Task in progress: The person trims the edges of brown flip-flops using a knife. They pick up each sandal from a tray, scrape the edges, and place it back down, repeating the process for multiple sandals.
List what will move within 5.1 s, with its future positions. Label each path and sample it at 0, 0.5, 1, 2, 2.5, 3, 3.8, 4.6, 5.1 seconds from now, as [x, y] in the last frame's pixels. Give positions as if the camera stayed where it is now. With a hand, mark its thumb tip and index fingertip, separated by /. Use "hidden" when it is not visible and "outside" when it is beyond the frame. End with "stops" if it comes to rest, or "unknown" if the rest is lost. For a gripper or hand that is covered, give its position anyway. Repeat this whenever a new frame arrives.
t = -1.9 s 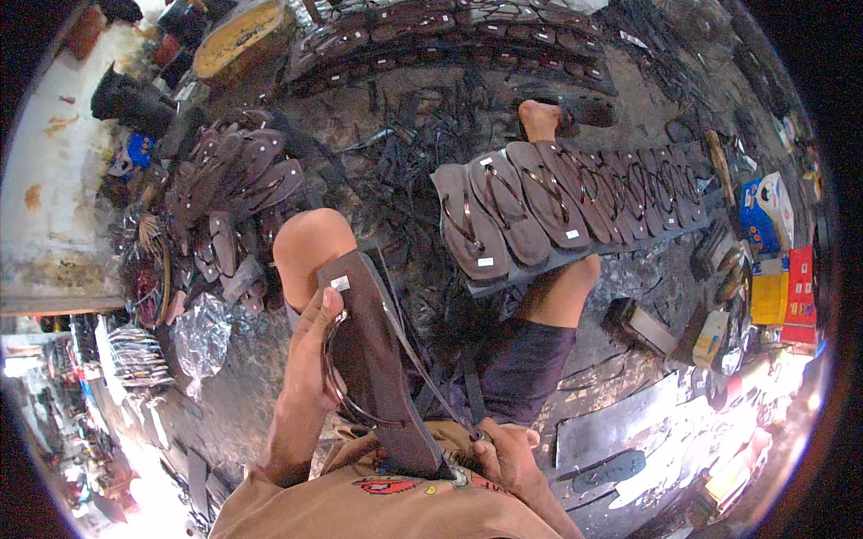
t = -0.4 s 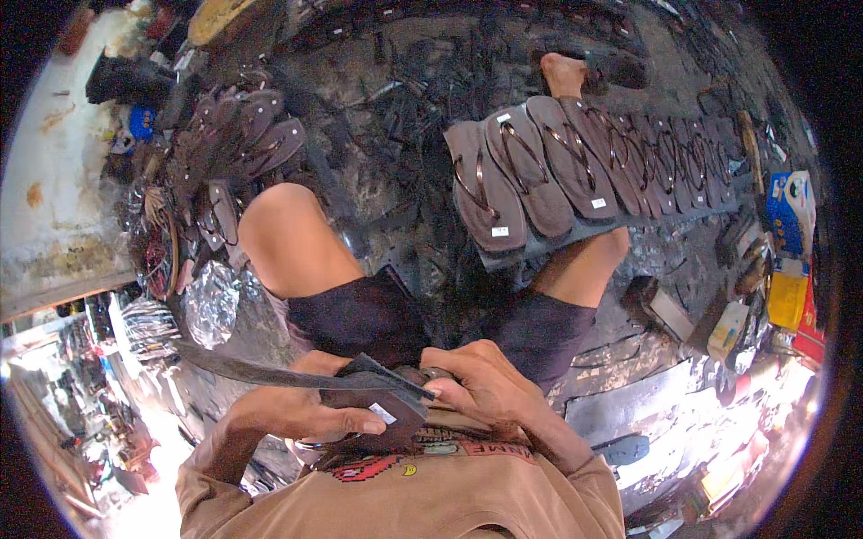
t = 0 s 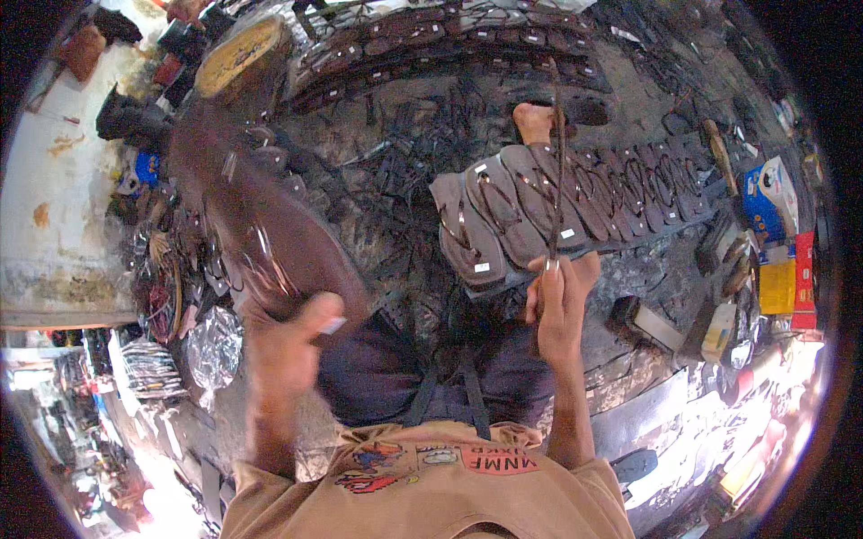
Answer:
long knife: [558, 195] [423, 345] [388, 260] [389, 179] [430, 345] [349, 263] [457, 318] [465, 322] [469, 323]
brown flip-flop: [267, 229] [351, 289] [356, 295] [352, 348] [361, 372] [357, 355] [343, 263] hidden hidden
brown flip-flop: [468, 232] [468, 232] [468, 232] [468, 232] [468, 232] [468, 232] [468, 232] [476, 211] [428, 215]
rubber sheet with a row of flip-flops: [580, 209] [580, 209] [580, 209] [580, 209] [580, 209] [580, 209] [580, 209] [582, 201] [564, 199]
left hand: [305, 291]/[268, 253] [389, 343]/[385, 314] [357, 356]/[372, 340] [326, 286]/[330, 271] [362, 308]/[380, 306] [359, 285]/[366, 269] [376, 304]/[366, 269] [509, 247]/[457, 228] [425, 230]/[415, 233]
right hand: [554, 265]/[531, 270] [472, 394]/[486, 389] [437, 326]/[442, 325] [371, 309]/[378, 296] [483, 394]/[495, 387] [418, 279]/[432, 281] [487, 338]/[501, 340] [589, 345]/[594, 337] [468, 358]/[477, 364]

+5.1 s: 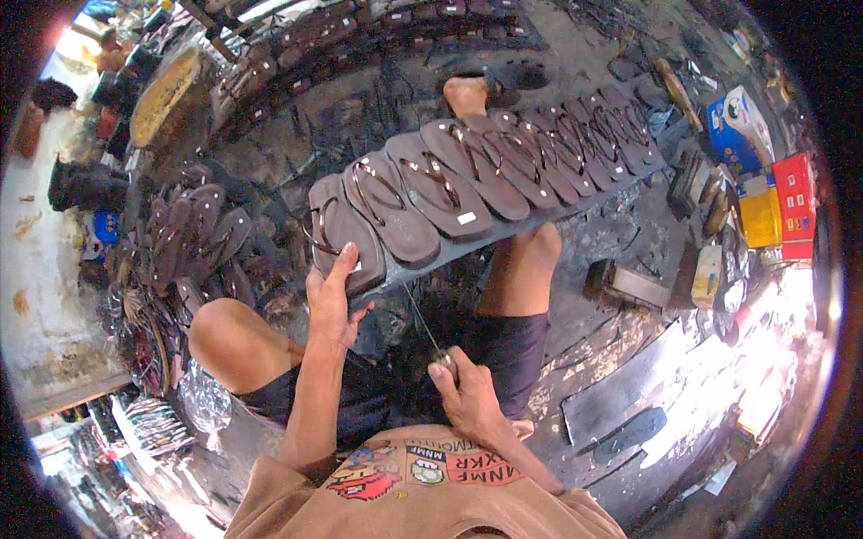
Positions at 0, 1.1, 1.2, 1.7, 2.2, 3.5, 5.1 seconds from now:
long knife: [426, 330] hidden hidden hidden [257, 165] [481, 187] [296, 203]
brown flip-flop: [345, 236] [351, 220] [350, 222] [306, 284] [286, 390] [190, 302] [284, 374]
left hand: [354, 247]/[349, 250] [357, 252]/[351, 252] [355, 251]/[349, 254] [304, 366]/[303, 333] [276, 318]/[263, 285] [248, 285]/[243, 262] [252, 330]/[266, 302]
right hand: [431, 367]/[444, 369] [385, 287]/[379, 257] [391, 290]/[381, 264] [317, 234]/[326, 236] [293, 312]/[306, 281] [498, 268]/[471, 256] [322, 336]/[326, 313]

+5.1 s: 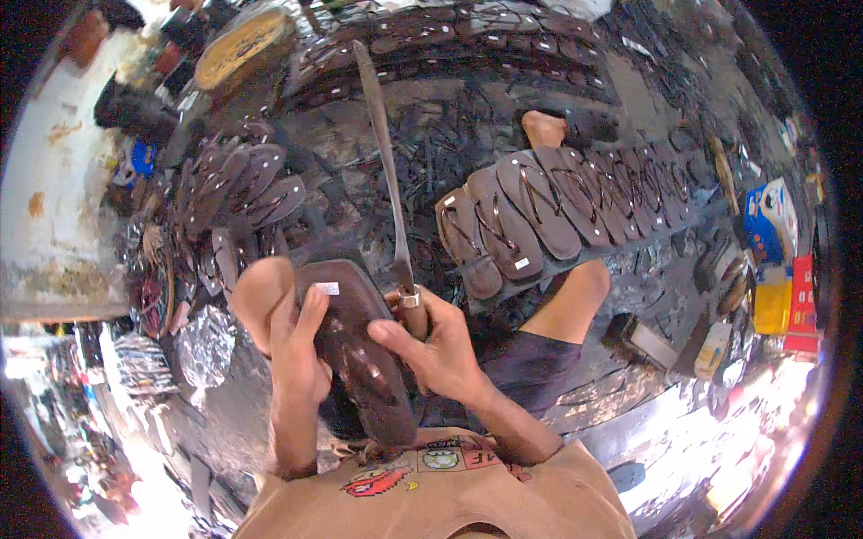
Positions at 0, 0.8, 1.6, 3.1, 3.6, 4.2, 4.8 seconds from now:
long knife: [391, 189] hidden [329, 341] hidden [487, 327] [446, 237] [409, 163]
brown flip-flop: [359, 350] [369, 381] [409, 444] hidden hidden hidden hidden
brown flip-flop: [467, 244] [467, 244] [467, 244] [467, 244] [411, 221] [417, 235] [408, 264]
rubber sheet with a row of flip-flops: [566, 209] [566, 209] [566, 209] [566, 209] [540, 207] [533, 213] [555, 217]
left hand: [316, 300]/[328, 275] [348, 329]/[351, 308] [420, 442]/[414, 419] [462, 244]/[455, 246] [425, 227]/[424, 240] [426, 248]/[428, 260] [374, 290]/[402, 304]
right hand: [385, 322]/[389, 300] [407, 291]/[415, 297] [414, 372]/[419, 367] [634, 342]/[611, 339] [491, 371]/[494, 378] [450, 302]/[451, 286] [408, 239]/[410, 247]

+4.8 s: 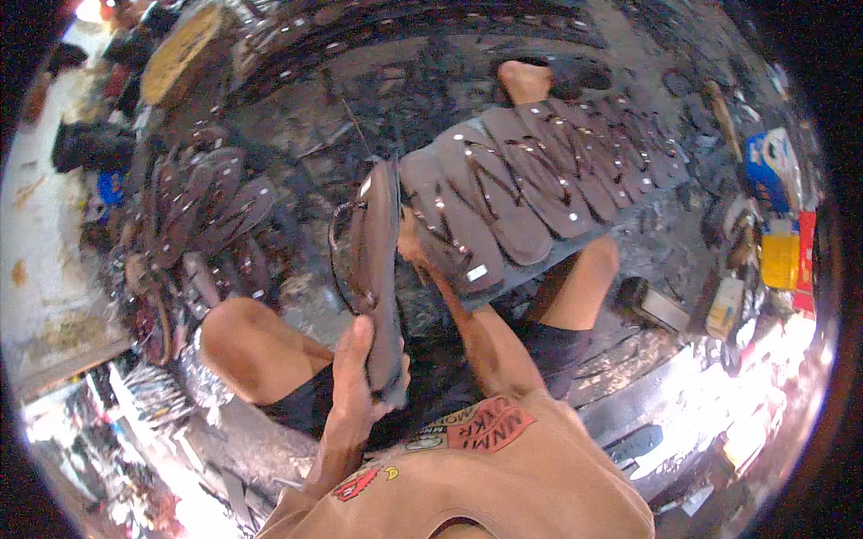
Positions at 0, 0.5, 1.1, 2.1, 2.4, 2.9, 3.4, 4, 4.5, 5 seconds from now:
long knife: [364, 141] [454, 387] [422, 394] [415, 460] [345, 427] [406, 360] [397, 352] [303, 123] [379, 345] [336, 334]
brown flip-flop: [375, 276] [335, 369] [350, 430] [377, 487] [412, 494] [308, 347] [329, 338] [333, 354] [341, 424] [349, 421]
left hand: [342, 316]/[378, 320] [268, 353]/[283, 301] [292, 371]/[313, 341] [380, 498]/[365, 459] [412, 507]/[405, 474] [336, 392]/[338, 344] [390, 417]/[371, 373] [391, 433]/[350, 393] [287, 369]/[324, 350] [327, 379]/[333, 339]
right hand: [378, 228]/[384, 235] [414, 411]/[423, 390] [472, 443]/[479, 430] [504, 487]/[505, 459] [431, 441]/[439, 425] [485, 432]/[487, 409] [441, 384]/[457, 375] [349, 193]/[360, 201] [468, 412]/[467, 399] [432, 379]/[454, 364]

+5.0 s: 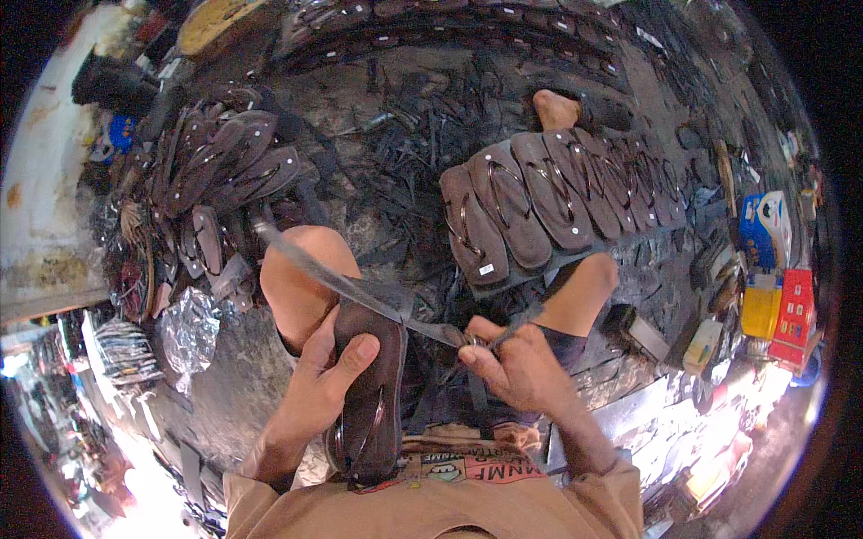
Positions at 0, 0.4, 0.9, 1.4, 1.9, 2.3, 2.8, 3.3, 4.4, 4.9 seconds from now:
long knife: [371, 302] [428, 265] [450, 346] [388, 321] [520, 293] [497, 300] [468, 309] hidden [438, 207] [400, 306]
brown flip-flop: [367, 391] [359, 378] [326, 261] [323, 286] [201, 171] hidden hidden hidden hidden hidden
brown flip-flop: [473, 226] [473, 226] [473, 226] [473, 226] [473, 226] [457, 202] [455, 202] [454, 203] [376, 388] [367, 384]
left hand: [375, 336]/[375, 303] [312, 327]/[356, 295] [331, 286]/[348, 256] [362, 342]/[354, 302] [411, 185]/[385, 179] [493, 222]/[458, 212] [456, 220]/[438, 223] [455, 227]/[430, 223] [362, 298]/[379, 277] [360, 307]/[365, 286]
right hand: [462, 357]/[477, 350] [472, 309]/[478, 305] [473, 393]/[486, 375] [462, 375]/[473, 351] [546, 356]/[552, 349] [581, 355]/[589, 347] [468, 331]/[476, 328] [461, 272]/[462, 247] [473, 358]/[481, 327] [481, 358]/[499, 349]

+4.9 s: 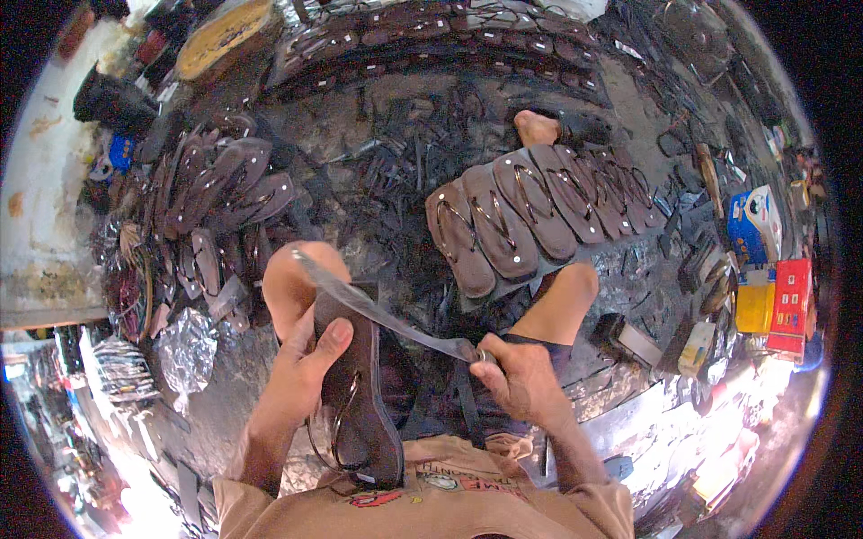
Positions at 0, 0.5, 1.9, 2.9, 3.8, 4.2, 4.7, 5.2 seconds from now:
long knife: [391, 321] hidden [372, 147] [364, 297] [357, 390] [512, 262] [427, 373] [675, 295]
brown flip-flop: [359, 388] [280, 297] [359, 323] [381, 393] [362, 466] [271, 252] [346, 314] [217, 232]
left hand: [352, 318]/[358, 301] [349, 305]/[339, 269] [413, 403]/[380, 347] [359, 343]/[358, 318] [405, 445]/[399, 420] [320, 328]/[295, 284] [382, 374]/[375, 348] [261, 279]/[288, 243]
right hand: [470, 368]/[488, 360] [473, 193]/[465, 189] [403, 232]/[404, 244] [435, 362]/[444, 362] [450, 422]/[456, 415] [510, 297]/[489, 299] [479, 423]/[486, 414] [631, 336]/[597, 326]

